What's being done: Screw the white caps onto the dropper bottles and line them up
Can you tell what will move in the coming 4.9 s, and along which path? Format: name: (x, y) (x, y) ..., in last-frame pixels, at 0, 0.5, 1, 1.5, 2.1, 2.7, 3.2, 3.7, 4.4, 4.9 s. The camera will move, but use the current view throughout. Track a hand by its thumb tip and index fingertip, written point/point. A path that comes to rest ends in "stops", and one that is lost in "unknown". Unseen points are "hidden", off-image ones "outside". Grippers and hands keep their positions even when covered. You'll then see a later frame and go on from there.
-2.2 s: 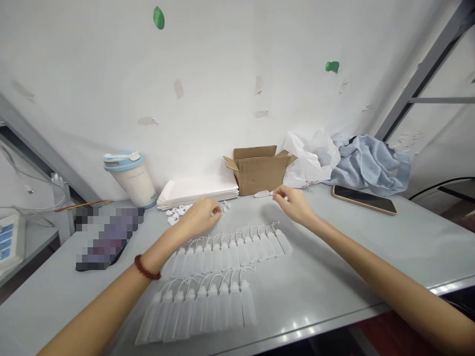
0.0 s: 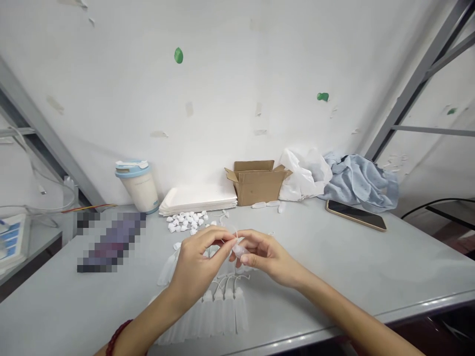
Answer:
translucent dropper bottle: (240, 251) (246, 248) (249, 243) (251, 248) (248, 237) (252, 238) (260, 316) (252, 312) (252, 307) (252, 307)
dropper nozzle with strap: (236, 240) (241, 243) (242, 239) (241, 242) (243, 230) (248, 228) (258, 292) (253, 290) (247, 288) (247, 288)
left hand: (232, 241)/(237, 246) (233, 251)/(242, 250) (236, 248)/(243, 249) (241, 246)/(249, 245) (238, 249)/(246, 243) (251, 250)/(256, 236) (252, 328)/(269, 299) (248, 331)/(257, 302) (227, 255)/(227, 247) (225, 215)/(229, 217)
right hand: (240, 259)/(231, 240) (245, 253)/(238, 242) (246, 246)/(245, 238) (246, 255)/(239, 238) (246, 242)/(242, 230) (248, 241)/(252, 233) (284, 211)/(277, 223) (286, 205)/(281, 215) (282, 204)/(278, 207) (283, 206)/(273, 201)

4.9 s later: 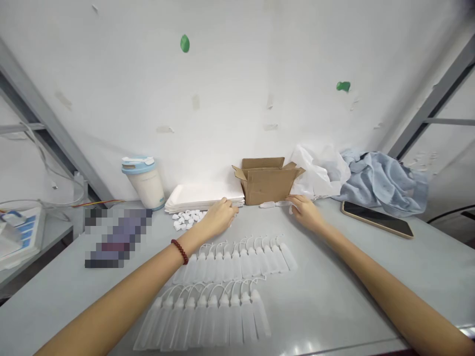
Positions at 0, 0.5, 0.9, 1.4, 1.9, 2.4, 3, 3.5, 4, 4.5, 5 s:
translucent dropper bottle: (291, 209) (291, 212) (289, 213) (262, 225) (257, 228) (262, 228) (262, 226) (261, 230) (265, 227) (267, 230) (271, 302)
dropper nozzle with strap: (236, 210) (234, 212) (233, 209) (247, 220) (249, 222) (252, 222) (256, 220) (255, 225) (262, 220) (265, 222) (267, 279)
left hand: (232, 216)/(236, 217) (235, 212)/(239, 213) (237, 211)/(235, 213) (254, 220)/(252, 223) (255, 220)/(257, 224) (258, 224)/(260, 225) (263, 220)/(267, 220) (262, 228)/(260, 222) (252, 227)/(255, 226) (265, 244)/(274, 227) (267, 314)/(278, 283)
right hand: (293, 207)/(283, 202) (288, 213)/(287, 210) (290, 216)/(286, 213) (261, 227)/(256, 222) (257, 234)/(254, 211) (260, 233)/(252, 217) (261, 233)/(254, 218) (258, 237)/(257, 224) (258, 233)/(265, 224) (260, 234)/(270, 228) (287, 206)/(279, 220)

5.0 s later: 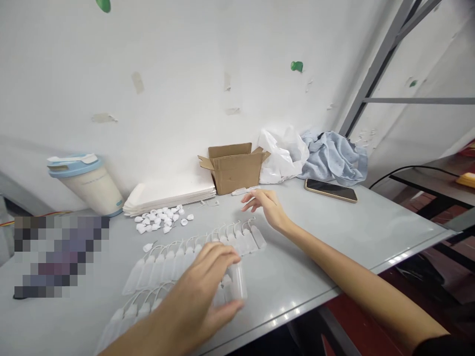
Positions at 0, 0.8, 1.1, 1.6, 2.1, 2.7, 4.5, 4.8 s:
translucent dropper bottle: (238, 282) (240, 290) (245, 297) stops
translucent dropper bottle: (239, 192) (239, 192) (239, 192) (236, 198) (218, 212) (209, 220) (254, 297) hidden
dropper nozzle with strap: (235, 261) (235, 275) (239, 279) stops
dropper nozzle with strap: hidden (204, 203) (209, 202) (216, 192) (208, 205) (207, 209) hidden hidden
left hand: (235, 294)/(243, 263) (234, 291)/(236, 269) (208, 204)/(210, 209) (218, 200)/(218, 203) (208, 206)/(210, 204) (206, 237)/(212, 207) (258, 303)/(252, 290) (234, 250)/(234, 263)
right hand: (251, 190)/(246, 205) (255, 184)/(251, 197) (250, 191)/(243, 189) (240, 201)/(239, 197) (217, 214)/(218, 218) (214, 226)/(204, 206) unknown

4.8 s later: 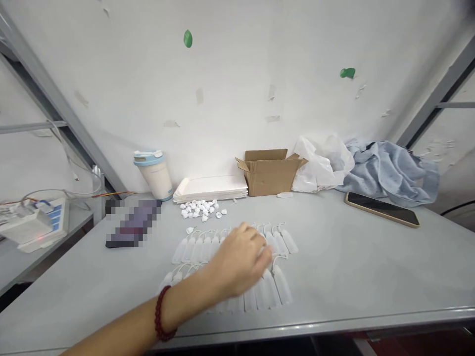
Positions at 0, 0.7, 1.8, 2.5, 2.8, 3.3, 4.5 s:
translucent dropper bottle: (285, 196) (283, 194) (250, 222) (250, 223) (252, 224) (254, 218) (300, 292)
dropper nozzle with strap: (234, 201) hidden (239, 223) (242, 224) (245, 222) (251, 210) hidden

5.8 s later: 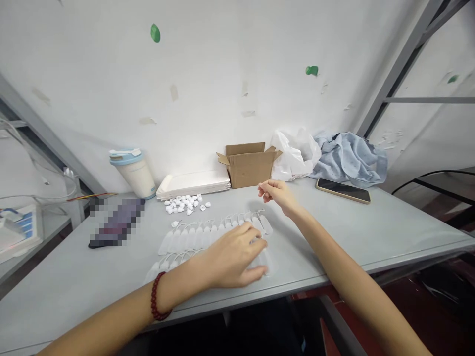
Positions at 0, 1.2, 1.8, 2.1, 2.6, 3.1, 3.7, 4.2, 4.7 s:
translucent dropper bottle with nozzle: (266, 224) (265, 224) (264, 225) (249, 201) (211, 211) (215, 210) (212, 209) (218, 212) (220, 212)
white cap: hidden hidden (193, 193) (203, 196) (204, 198) (207, 202) (205, 205) (212, 211) (212, 211)
left hand: (265, 268)/(262, 256) (197, 206)/(193, 209) (197, 194)/(195, 191) (205, 196)/(207, 197) (205, 199)/(210, 199) (210, 204)/(211, 206) (210, 204)/(208, 211) (215, 208)/(210, 219) (216, 214)/(214, 214)
right hand: (260, 185)/(261, 192) (262, 226)/(275, 226) (263, 224)/(273, 226) (249, 204)/(252, 209) (213, 218)/(209, 216) (217, 216)/(214, 221) (211, 210)/(215, 217) (216, 211)/(214, 213) (216, 208)/(220, 212)

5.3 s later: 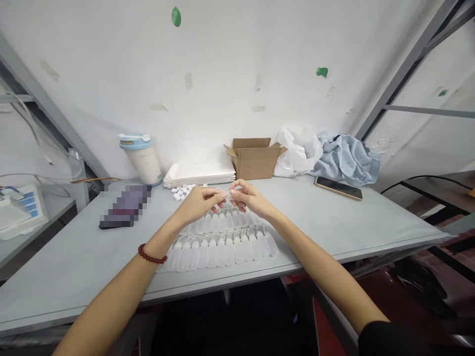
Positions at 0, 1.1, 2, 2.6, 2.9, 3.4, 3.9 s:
translucent dropper bottle with nozzle: (235, 196) (233, 194) (234, 199) (234, 202) (244, 188) (246, 181) (245, 181)
white cap: (226, 197) (224, 195) (226, 202) (228, 205) (201, 190) hidden hidden
left hand: (229, 196)/(228, 205) (228, 199)/(222, 208) (228, 204)/(218, 215) (228, 206)/(221, 213) (199, 190)/(203, 192) (211, 198)/(215, 197) (211, 192)/(212, 190)
right hand: (230, 191)/(232, 192) (230, 190)/(231, 195) (231, 188)/(238, 200) (233, 192)/(240, 203) (248, 178)/(252, 187) (249, 186)/(248, 169) (262, 210)/(271, 213)

